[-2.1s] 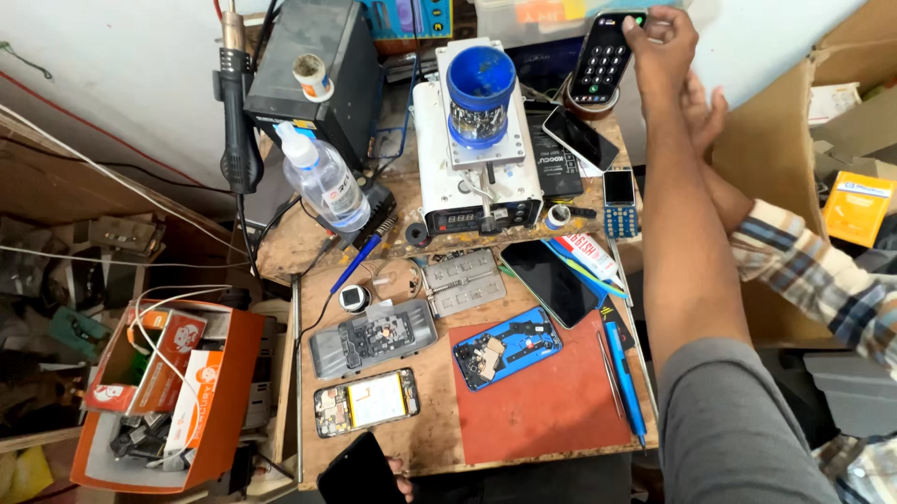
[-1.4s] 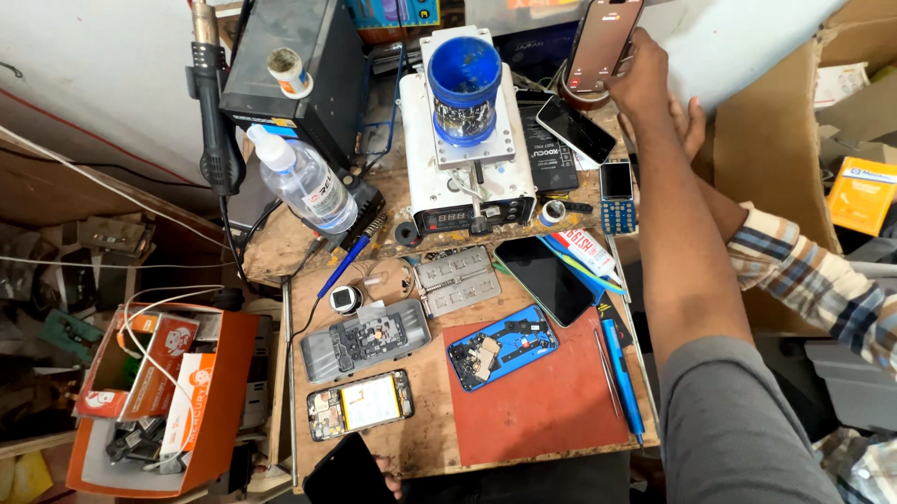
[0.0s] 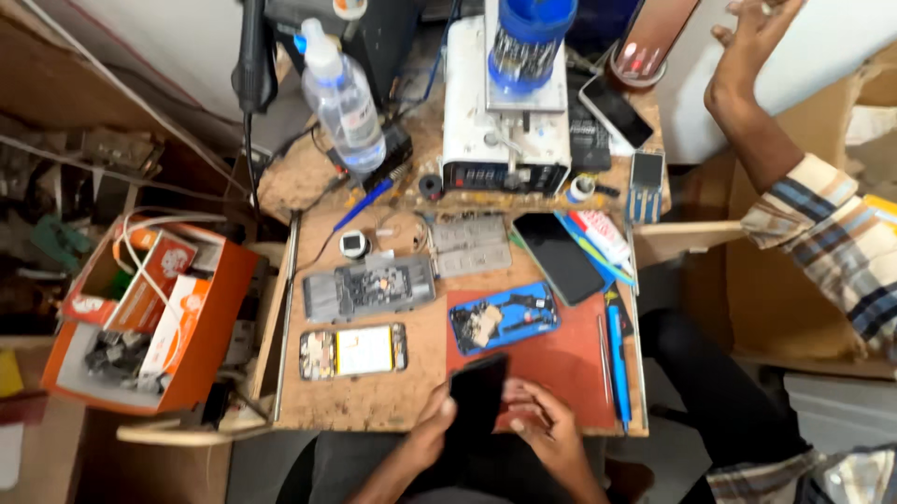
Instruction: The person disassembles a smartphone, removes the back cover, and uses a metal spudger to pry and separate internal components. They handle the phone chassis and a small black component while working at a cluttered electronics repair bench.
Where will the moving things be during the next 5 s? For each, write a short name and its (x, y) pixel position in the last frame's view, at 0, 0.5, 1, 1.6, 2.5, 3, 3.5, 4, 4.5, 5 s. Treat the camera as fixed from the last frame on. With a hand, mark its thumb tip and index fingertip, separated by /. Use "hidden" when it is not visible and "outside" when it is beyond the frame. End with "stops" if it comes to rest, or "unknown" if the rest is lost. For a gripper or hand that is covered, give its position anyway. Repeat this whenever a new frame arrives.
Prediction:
black phone screen assembly with flex cable: (475, 399) (515, 392) (532, 396) (515, 379) stops
small thin metal pry blade: hidden hidden hidden hidden hidden hidden hidden hidden (467, 227) (449, 298)
left hand: (448, 404)/(487, 372) (516, 439)/(514, 367) (531, 461)/(544, 409) (470, 298)/(467, 274) (443, 248)/(441, 225) (429, 235)/(423, 227) (440, 214)/(430, 215) (456, 225)/(452, 214) (467, 225)/(467, 220) (451, 295)/(446, 301)
right hand: (518, 407)/(521, 382) (529, 391)/(525, 382) (529, 394)/(526, 381) (518, 392)/(519, 384) stops

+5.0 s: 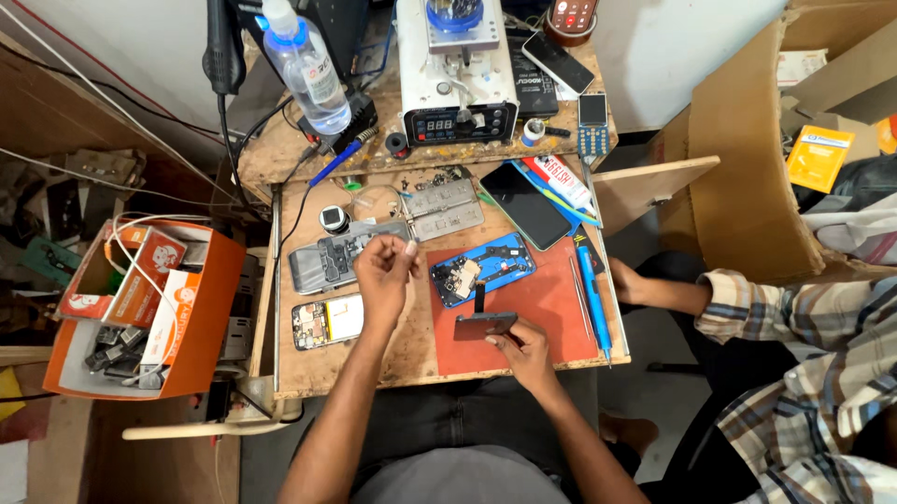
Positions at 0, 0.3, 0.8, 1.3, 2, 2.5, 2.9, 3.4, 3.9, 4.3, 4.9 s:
black phone screen assembly with flex cable: (484, 325) (486, 325) (479, 330) (483, 332) (494, 334) (495, 336) (494, 342) (495, 336) (497, 328) stops
small thin metal pry blade: (412, 248) (426, 307) (477, 317) (530, 328) (515, 337) (509, 338) (509, 344) (510, 338) stops
left hand: (413, 245)/(409, 251) (431, 300)/(432, 300) (483, 332)/(484, 330) (495, 344)/(486, 329) (507, 356)/(493, 334) (497, 365)/(495, 339) (496, 367)/(493, 346) (491, 360)/(492, 337) (472, 366)/(490, 330) stops
right hand: (489, 336)/(494, 333) (489, 339)/(491, 334) (512, 350)/(527, 313) (537, 333)/(542, 327) (518, 340)/(521, 336) (526, 338)/(516, 334) (524, 343)/(518, 343) (515, 342)/(520, 333) (510, 340)/(515, 335) stops

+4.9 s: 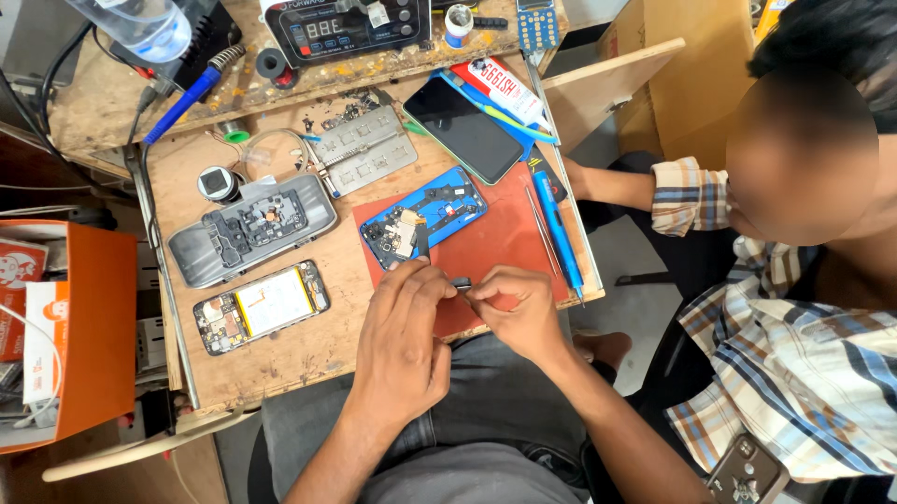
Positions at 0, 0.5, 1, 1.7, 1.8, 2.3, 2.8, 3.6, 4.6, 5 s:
black phone screen assembly with flex cable: (457, 284) (460, 286) (464, 290) (464, 291) (463, 290) (464, 292) (463, 294) (433, 294) (417, 300) (406, 294)
small thin metal pry blade: (465, 293) (465, 294) (475, 296) (501, 290) (495, 295) (490, 294) (479, 298) (443, 296) hidden hidden
left hand: (433, 338)/(446, 287) (434, 338)/(448, 287) (439, 347)/(454, 291) (438, 349)/(452, 290) (438, 349)/(452, 290) (437, 349)/(452, 292) (439, 348)/(452, 295) (403, 294)/(465, 279) (402, 287)/(458, 268) (395, 331)/(434, 265)
right hand: (472, 297)/(477, 297) (468, 302)/(468, 298) (477, 298)/(482, 296) (512, 297)/(520, 286) (510, 295)/(517, 285) (506, 297)/(503, 288) (486, 302)/(488, 290) (454, 299)/(447, 289) (412, 304)/(394, 307) (424, 309)/(408, 279)

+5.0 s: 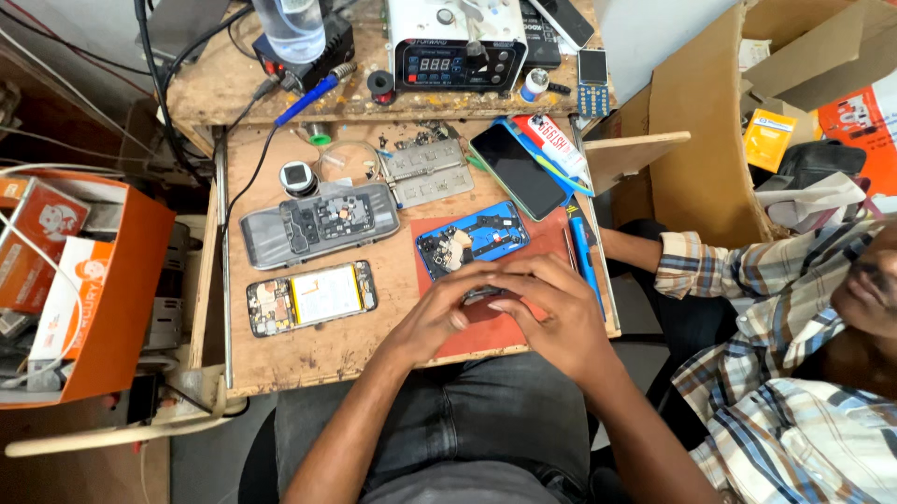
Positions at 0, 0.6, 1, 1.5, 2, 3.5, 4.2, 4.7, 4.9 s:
black phone screen assembly with flex cable: (479, 294) (495, 301) (496, 302) (495, 303) (490, 304) (489, 309) (485, 311) (493, 315) (493, 317)
small thin metal pry blade: hidden (479, 301) (473, 306) (468, 312) (470, 310) (465, 317) (458, 319) (467, 329) (469, 330)
left hand: (470, 325)/(496, 274) (477, 308)/(475, 300) (463, 306)/(464, 305) (455, 310)/(460, 307) (456, 309)/(463, 304) (450, 319)/(453, 317) (441, 321)/(446, 320) (451, 328)/(456, 330) (458, 331)/(460, 326)
right hand: (497, 309)/(493, 279) (505, 311)/(502, 288) (508, 311)/(506, 288) (509, 310)/(505, 288) (515, 312)/(505, 291) (513, 316)/(507, 295) (509, 316)/(501, 296) (512, 320)/(502, 295) (499, 327)/(501, 298)

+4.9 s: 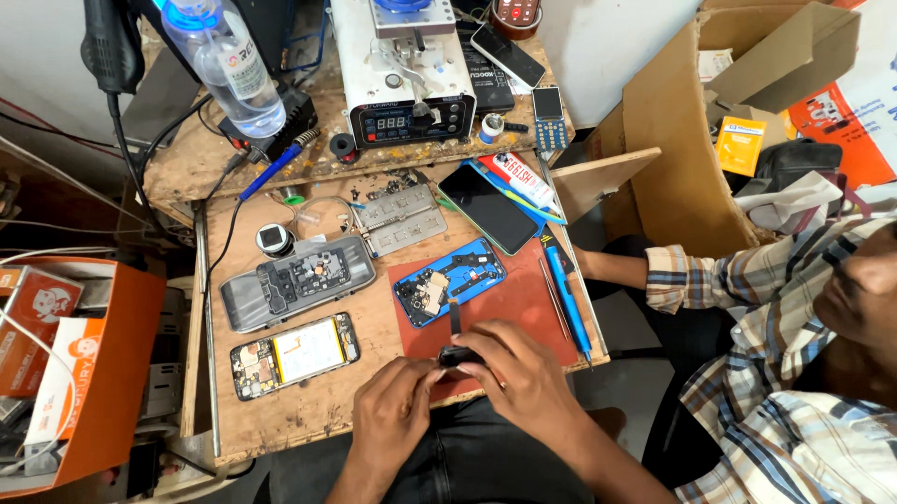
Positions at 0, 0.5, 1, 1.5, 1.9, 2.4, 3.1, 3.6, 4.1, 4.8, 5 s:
left hand: (430, 374)/(431, 369) (422, 382)/(430, 375) (422, 376)/(430, 375) (436, 366)/(434, 363) (423, 375)/(432, 370) (421, 379)/(428, 374) (417, 386)/(426, 375) stops

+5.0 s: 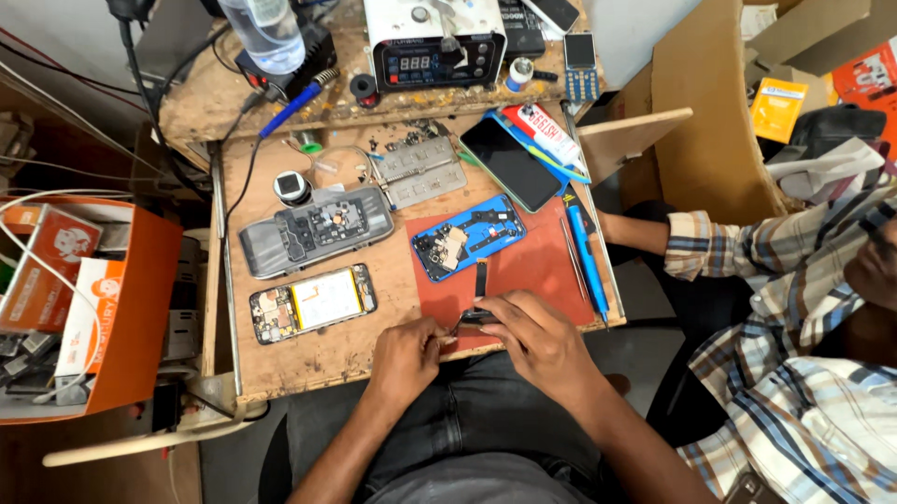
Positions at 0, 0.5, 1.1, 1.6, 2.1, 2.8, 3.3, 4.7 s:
black phone screen assembly with flex cable: (476, 318) (474, 318) (475, 316) (472, 317) (476, 316) (499, 315) (502, 315) (485, 317)
left hand: (436, 341)/(442, 335) (437, 338)/(443, 342) (447, 345)/(441, 333) (432, 340)/(438, 338) (425, 341)/(432, 341) (481, 343)/(476, 340) (485, 345)/(484, 340) (450, 345)/(461, 335)
right hand: (488, 326)/(481, 299) (488, 326)/(480, 300) (489, 324)/(481, 298) (488, 324)/(478, 297) (488, 323)/(481, 294) (518, 329)/(538, 287) (496, 352)/(496, 334) (516, 319)/(504, 293)

